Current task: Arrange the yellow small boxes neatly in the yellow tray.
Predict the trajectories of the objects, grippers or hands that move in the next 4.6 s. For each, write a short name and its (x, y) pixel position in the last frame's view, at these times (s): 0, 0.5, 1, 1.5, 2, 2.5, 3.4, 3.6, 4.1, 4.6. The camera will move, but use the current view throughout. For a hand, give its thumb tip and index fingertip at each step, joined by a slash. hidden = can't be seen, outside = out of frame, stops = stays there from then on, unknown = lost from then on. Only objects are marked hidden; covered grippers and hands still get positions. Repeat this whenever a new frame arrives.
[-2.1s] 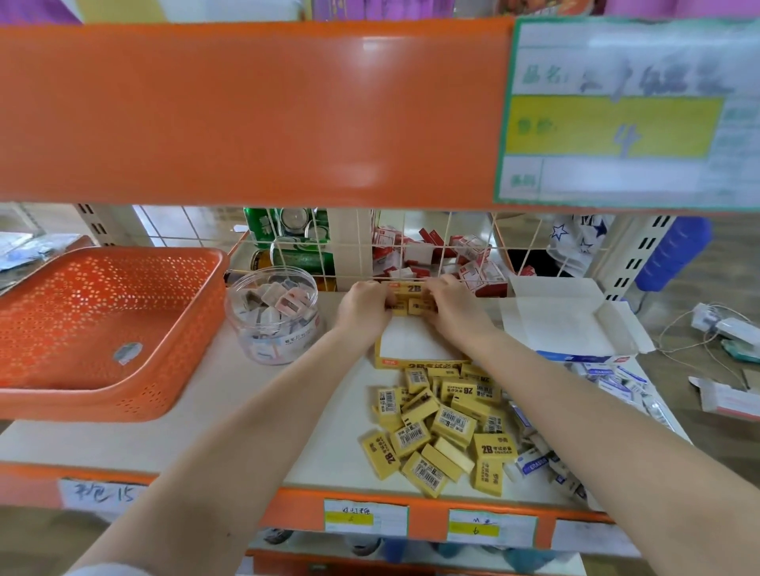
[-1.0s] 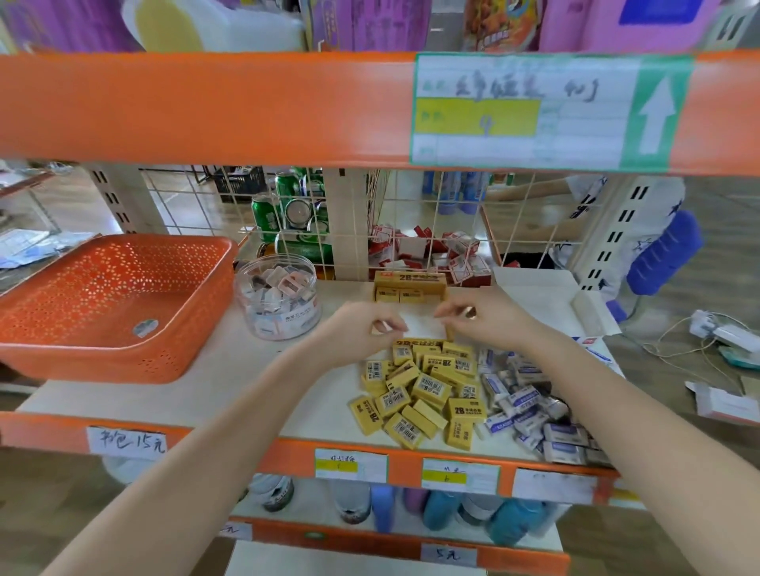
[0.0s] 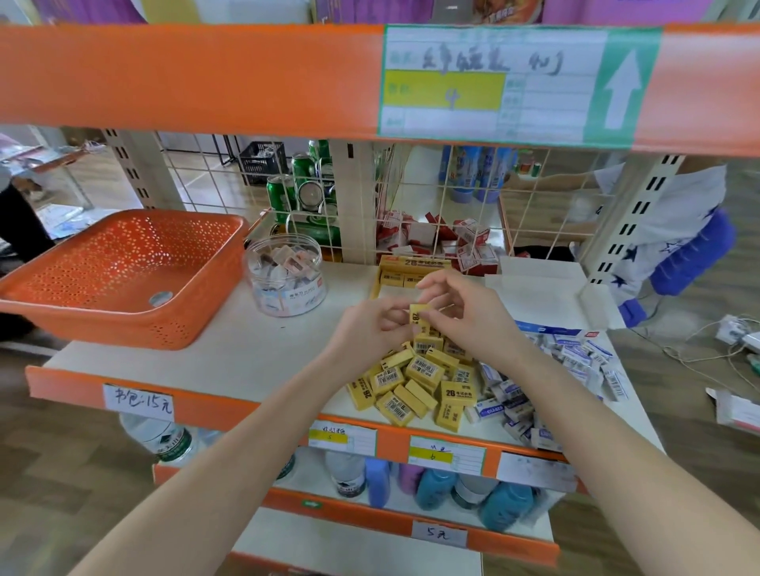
small yellow 2B eraser box: (420, 315) (396, 313) (328, 322) (334, 321) (381, 308) (394, 288) stops
small yellow 2B eraser box: hidden hidden (376, 343) (391, 316) (438, 322) (439, 288) (434, 279) stops
left hand: (422, 328)/(427, 302) (393, 325)/(400, 290) (330, 337)/(324, 317) (338, 335)/(328, 317) (384, 322)/(377, 304) (396, 295)/(390, 276) (375, 283)/(383, 280) (378, 285)/(381, 285) (372, 285)/(378, 290) (405, 296)/(410, 292)
right hand: (420, 310)/(416, 288) (390, 293)/(400, 270) (358, 355)/(356, 330) (391, 303)/(375, 302) (431, 313)/(424, 309) (442, 282)/(441, 274) (438, 278)/(438, 276) (442, 277)/(439, 277) (440, 278)/(437, 281) (452, 295)/(441, 294)

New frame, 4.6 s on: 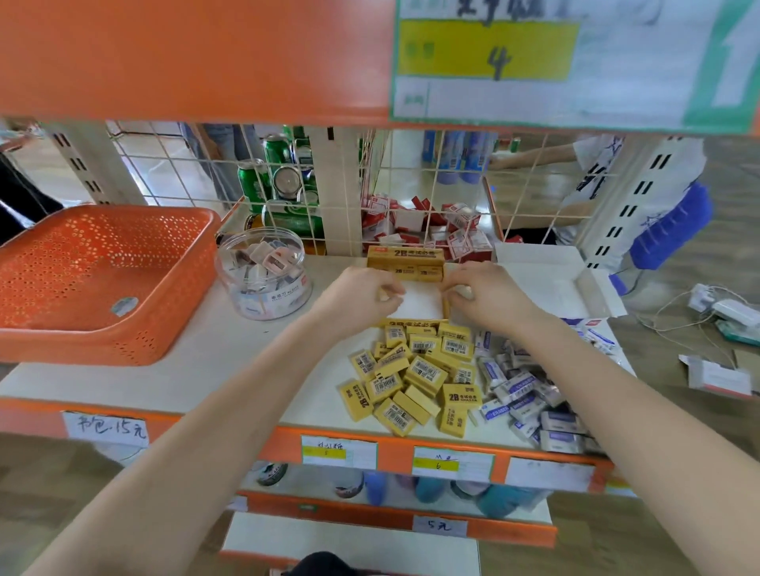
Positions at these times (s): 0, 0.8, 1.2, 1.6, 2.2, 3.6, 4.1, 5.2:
small yellow 2B eraser box: (394, 336) (385, 336) (367, 330) (389, 363) (376, 359) (407, 282) stops
small yellow 2B eraser box: (424, 344) (424, 344) (418, 328) (410, 349) (424, 348) (435, 287) (428, 281) (423, 282)
left hand: (398, 292)/(403, 287) (387, 348)/(394, 329) (379, 346)/(378, 315) (378, 369)/(391, 345) (376, 372)/(384, 345) (414, 287)/(415, 273) (404, 282)/(398, 274) (396, 278)/(395, 278)
right hand: (448, 289)/(435, 287) (430, 340)/(420, 332) (423, 324)/(415, 316) (412, 349)/(412, 347) (431, 363)/(413, 326) (437, 301)/(436, 288) (432, 290)/(428, 290) (432, 277)/(432, 274)

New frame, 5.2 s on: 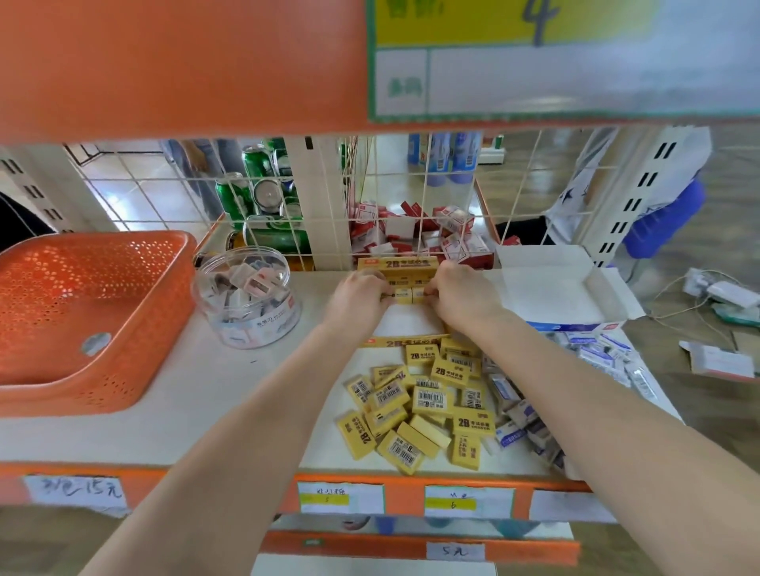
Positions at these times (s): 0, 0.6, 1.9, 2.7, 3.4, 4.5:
small yellow 2B eraser box: (387, 374) (387, 374) (371, 304) (371, 304) (367, 311) (367, 311)
small yellow 2B eraser box: hidden (445, 369) (419, 307) (393, 304) (395, 310) (395, 310)
small yellow 2B eraser box: hidden hidden hidden hidden (383, 398) (388, 362)
left hand: (392, 292)/(391, 291) (417, 354)/(415, 338) (372, 307)/(369, 289) (353, 304)/(364, 295) (400, 421)/(397, 383) (378, 377)/(376, 333)
right hand: (430, 288)/(430, 284) (436, 385)/(429, 363) (423, 315)/(410, 289) (398, 309)/(399, 307) (405, 336)/(395, 335) (375, 345)/(372, 320)

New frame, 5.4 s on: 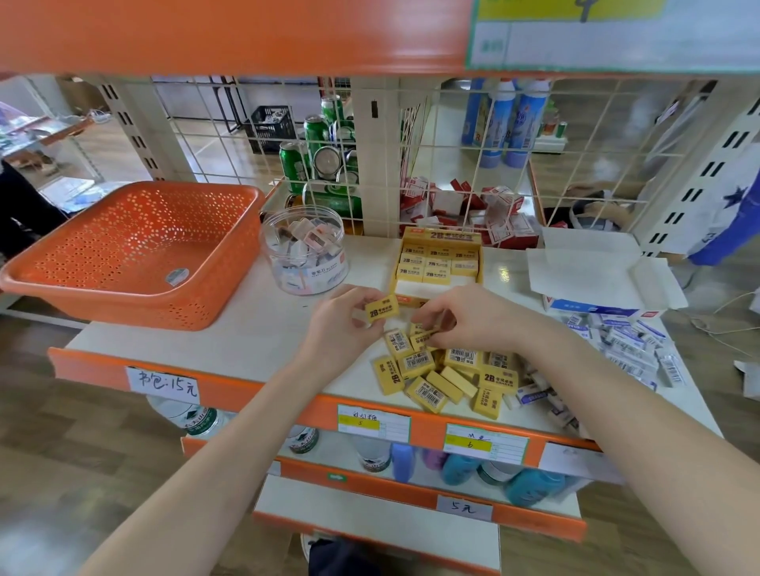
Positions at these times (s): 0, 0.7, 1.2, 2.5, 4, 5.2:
small yellow 2B eraser box: (381, 309) (382, 295) (407, 283) (411, 285) (409, 282) hidden
small yellow 2B eraser box: (423, 338) (455, 296) (473, 273) (460, 275) stops
small yellow 2B eraser box: hidden (427, 328) (427, 328) (427, 328) (471, 308) (447, 306)
left hand: (379, 320)/(386, 299) (383, 305)/(387, 286) (409, 288)/(416, 269) (396, 274)/(407, 269) (487, 319)/(486, 290) (451, 319)/(453, 294)
right hand: (423, 339)/(407, 315) (446, 292)/(438, 283) (477, 268)/(469, 260) (457, 277)/(460, 270) (512, 312)/(493, 302) (482, 296)/(469, 287)

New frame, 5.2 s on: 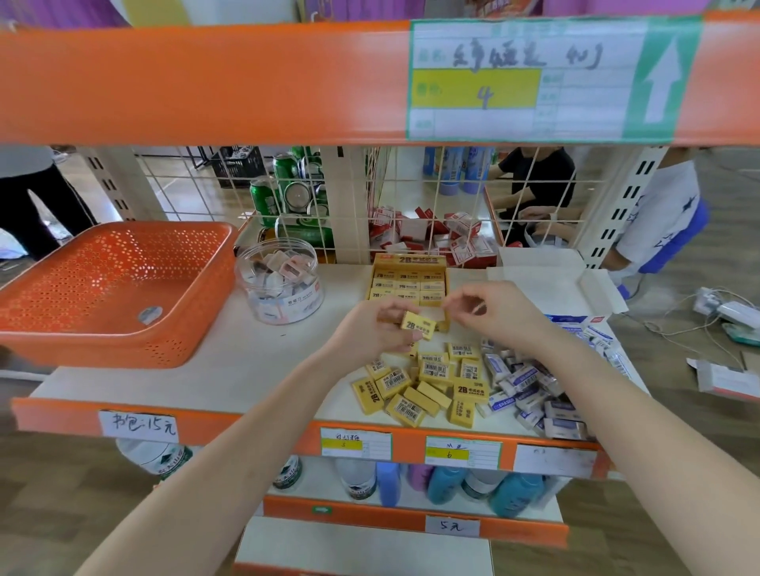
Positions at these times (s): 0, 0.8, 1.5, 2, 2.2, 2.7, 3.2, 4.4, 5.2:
small yellow 2B eraser box: (418, 324) (385, 320) (399, 298) (405, 305) stops
small yellow 2B eraser box: (462, 350) (448, 321) (449, 305) (432, 308) (428, 310) (431, 309) (429, 307) (429, 304) hidden
small yellow 2B eraser box: (376, 367) (376, 367) (376, 367) (376, 367) (376, 367) (376, 367) (376, 367) (376, 364) (358, 350)
left hand: (423, 336)/(423, 312) (392, 328)/(386, 309) (396, 304)/(394, 281) (406, 309)/(400, 290) (406, 306)/(401, 286) (402, 309)/(401, 295) (413, 308)/(403, 290) (372, 360)/(381, 346) (361, 360)/(357, 340)
right hand: (449, 312)/(437, 305) (446, 328)/(428, 306) (460, 307)/(436, 290) (433, 308)/(429, 298) (434, 312)/(432, 308) (436, 306)/(434, 303) (435, 310)/(429, 314) (399, 352)/(394, 332) (391, 344)/(393, 330)

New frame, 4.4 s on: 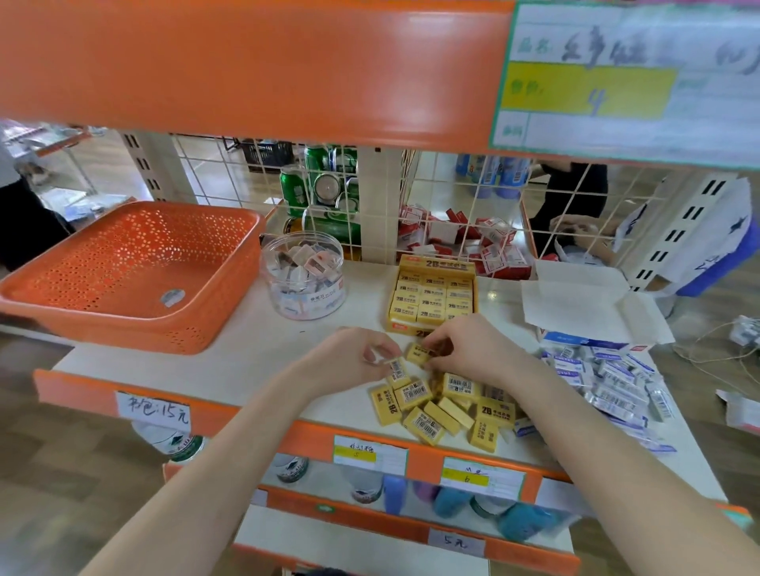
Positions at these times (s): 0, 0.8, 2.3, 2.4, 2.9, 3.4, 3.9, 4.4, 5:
small yellow 2B eraser box: (395, 372) (378, 355) (376, 340) (369, 341) (363, 340) (392, 320) (431, 335) (438, 316) (434, 321)
small yellow 2B eraser box: (418, 354) (430, 350) (406, 316) stops
left hand: (392, 368)/(402, 354) (381, 367)/(379, 345) (377, 349)/(381, 334) (371, 349)/(376, 335) (364, 349)/(367, 335) (403, 331)/(393, 316) (428, 345)/(428, 316) (422, 334)/(416, 310) (411, 336)/(412, 317)
right hand: (421, 362)/(417, 340) (414, 354)/(416, 338) (411, 316)/(404, 307) (412, 316)/(405, 311) (422, 313)/(396, 317) (399, 319)/(395, 306) (424, 321)/(420, 291) (442, 321)/(433, 301) (441, 321)/(436, 318)

